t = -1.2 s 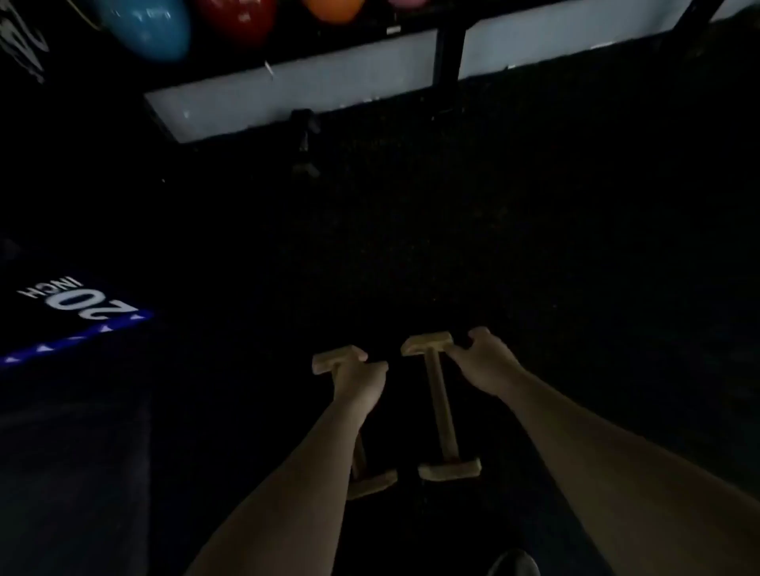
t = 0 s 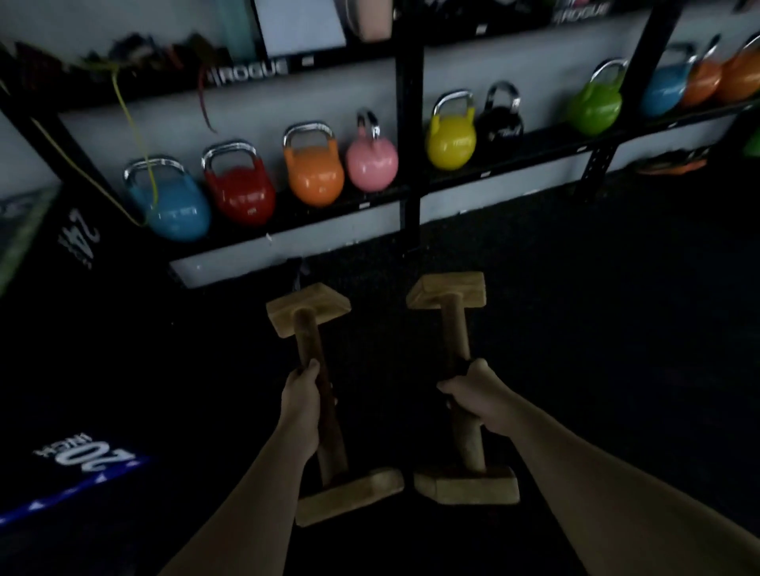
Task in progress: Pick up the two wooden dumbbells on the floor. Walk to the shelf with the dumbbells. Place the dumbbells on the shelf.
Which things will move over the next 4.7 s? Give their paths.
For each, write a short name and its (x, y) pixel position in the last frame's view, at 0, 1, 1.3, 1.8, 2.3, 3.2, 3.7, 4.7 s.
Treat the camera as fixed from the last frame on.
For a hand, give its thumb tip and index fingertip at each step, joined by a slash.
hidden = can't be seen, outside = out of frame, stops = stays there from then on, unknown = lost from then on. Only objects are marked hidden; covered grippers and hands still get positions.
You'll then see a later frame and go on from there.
wooden dumbbell-shaped parallette: (324, 404) outside outside outside outside outside (612, 8) (613, 7)
wooden dumbbell-shaped parallette: (461, 387) outside outside outside outside outside outside outside
left hand: (316, 358)/(330, 370) outside outside outside outside outside outside/(604, 7) outside/(597, 7)
right hand: (437, 379)/(460, 360) outside outside outside outside outside outside outside

